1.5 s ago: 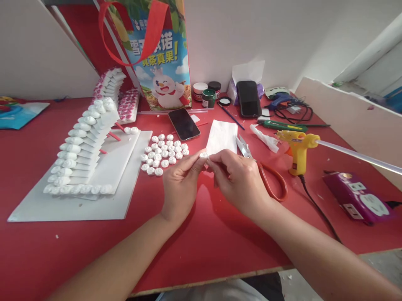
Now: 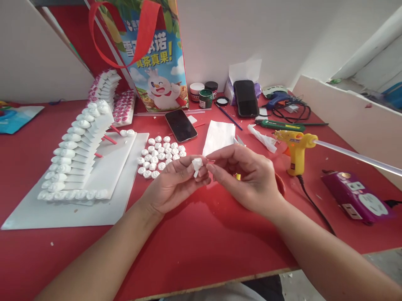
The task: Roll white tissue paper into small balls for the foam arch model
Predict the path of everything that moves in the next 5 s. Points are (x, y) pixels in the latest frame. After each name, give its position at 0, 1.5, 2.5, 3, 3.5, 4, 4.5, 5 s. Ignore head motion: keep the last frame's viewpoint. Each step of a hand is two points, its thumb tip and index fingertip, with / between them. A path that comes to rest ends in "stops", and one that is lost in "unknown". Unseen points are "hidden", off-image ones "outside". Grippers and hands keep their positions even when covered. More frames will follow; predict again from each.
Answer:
small white tissue paper ball: (198, 165) (203, 162) (204, 165) (193, 158) stops
yellow hot glue gun: (297, 145) (297, 145) (299, 146) (324, 136) (243, 163) (236, 166) (241, 165) (238, 166)
left hand: (203, 166)/(206, 162) (206, 162)/(208, 162) (207, 163)/(206, 160) (200, 158)/(195, 156) stops
right hand: (209, 168)/(210, 164) (211, 161)/(216, 167) (292, 164)/(306, 177) (300, 144)/(294, 145) (231, 168)/(238, 184) (227, 174)/(237, 187) stops

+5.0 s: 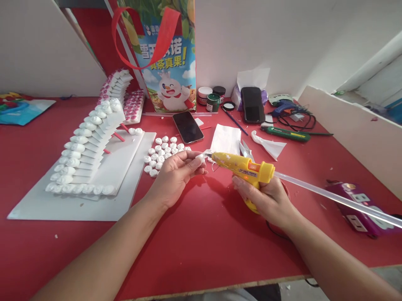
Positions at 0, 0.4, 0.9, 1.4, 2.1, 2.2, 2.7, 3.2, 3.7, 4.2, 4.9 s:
yellow hot glue gun: (247, 171) (249, 171) (245, 173) (251, 170) (248, 170) (248, 170) (248, 172) (245, 173) (253, 171) (248, 172) (311, 161)
right hand: (235, 177)/(245, 192) (235, 178)/(244, 193) (232, 180)/(244, 195) (237, 177)/(248, 195) (235, 177)/(251, 194) (235, 177)/(252, 195) (235, 178)/(249, 195) (234, 177)/(247, 195) (239, 178)/(249, 195) (235, 178)/(245, 194) (291, 159)/(309, 178)

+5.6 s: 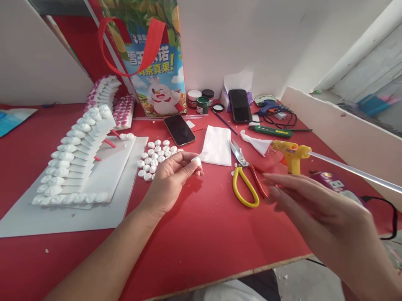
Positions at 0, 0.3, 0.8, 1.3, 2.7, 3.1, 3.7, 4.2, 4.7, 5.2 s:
left hand: (203, 161)/(200, 159) (201, 161)/(200, 159) (204, 162)/(203, 162) (204, 162)/(204, 162) (205, 162)/(201, 163) (206, 163)/(199, 164) (207, 165)/(195, 162) (204, 162)/(190, 160) (206, 167)/(195, 161) (204, 168)/(199, 165)
right hand: (274, 192)/(267, 182) (214, 152)/(209, 151) (207, 158)/(207, 159) (208, 158)/(209, 160) (211, 167)/(201, 167) (211, 169)/(199, 167) (211, 170)/(197, 166) (211, 171)/(196, 169) (205, 157)/(213, 166) (207, 155)/(219, 169)

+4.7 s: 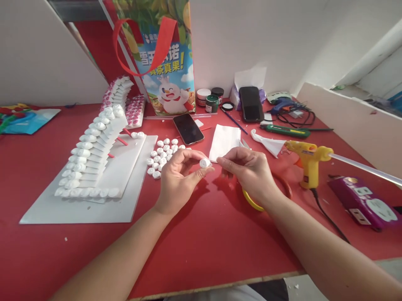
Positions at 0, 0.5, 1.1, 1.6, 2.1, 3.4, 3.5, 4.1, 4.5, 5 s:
small white tissue paper ball: (205, 163) (206, 166) (206, 166) (209, 167) (210, 169) (209, 165) stops
left hand: (214, 167)/(203, 162) (211, 169)/(207, 165) (213, 169)/(206, 165) (215, 169)/(211, 169) (211, 170)/(216, 168) (212, 167)/(211, 162) stops
right hand: (213, 158)/(221, 168) (215, 156)/(227, 171) (218, 157)/(229, 167) (208, 172)/(210, 173) (207, 172)/(211, 174) (220, 148)/(217, 164) (226, 143)/(220, 157) (210, 167)/(213, 163) (206, 173)/(211, 168) (206, 171)/(212, 164)

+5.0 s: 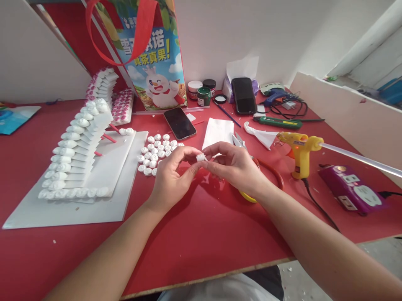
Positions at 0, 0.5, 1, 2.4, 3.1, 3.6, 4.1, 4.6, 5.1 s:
scissors with yellow and red handles: (248, 166) (248, 166) (248, 166) (247, 164) (242, 178) (221, 176) (221, 178) (225, 179) (231, 176)
left hand: (207, 162)/(202, 156) (206, 164)/(201, 156) (202, 157)/(201, 155) (199, 154)/(196, 151) (195, 153)/(191, 159) (201, 159)/(193, 162) (199, 155)/(190, 162) (197, 155)/(194, 162) (200, 151)/(193, 161)
right hand: (197, 164)/(204, 158) (197, 164)/(204, 158) (199, 161)/(205, 157) (248, 173)/(254, 166) (222, 206)/(238, 166) (204, 199)/(220, 164) (205, 193)/(222, 173) (211, 188)/(221, 175) (213, 193)/(227, 163)

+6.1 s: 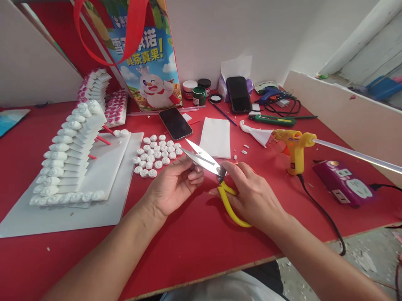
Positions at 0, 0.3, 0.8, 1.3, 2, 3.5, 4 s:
small white tissue paper ball: (198, 161) (198, 159) (191, 155) (193, 154) (196, 158) (199, 161) (199, 160)
scissors with yellow and red handles: (224, 176) (226, 176) (249, 162) (245, 164) stops
left hand: (197, 158)/(193, 163) (199, 156)/(196, 162) (192, 149)/(193, 153) (192, 151)/(195, 150) (198, 152)/(197, 152) (203, 164)/(204, 164) (203, 162)/(204, 160)
right hand: (212, 186)/(220, 168) (218, 180)/(222, 168) (247, 166)/(257, 165) (195, 151)/(197, 155) (204, 159)/(202, 165) (196, 159)/(205, 164) (200, 143)/(205, 162)

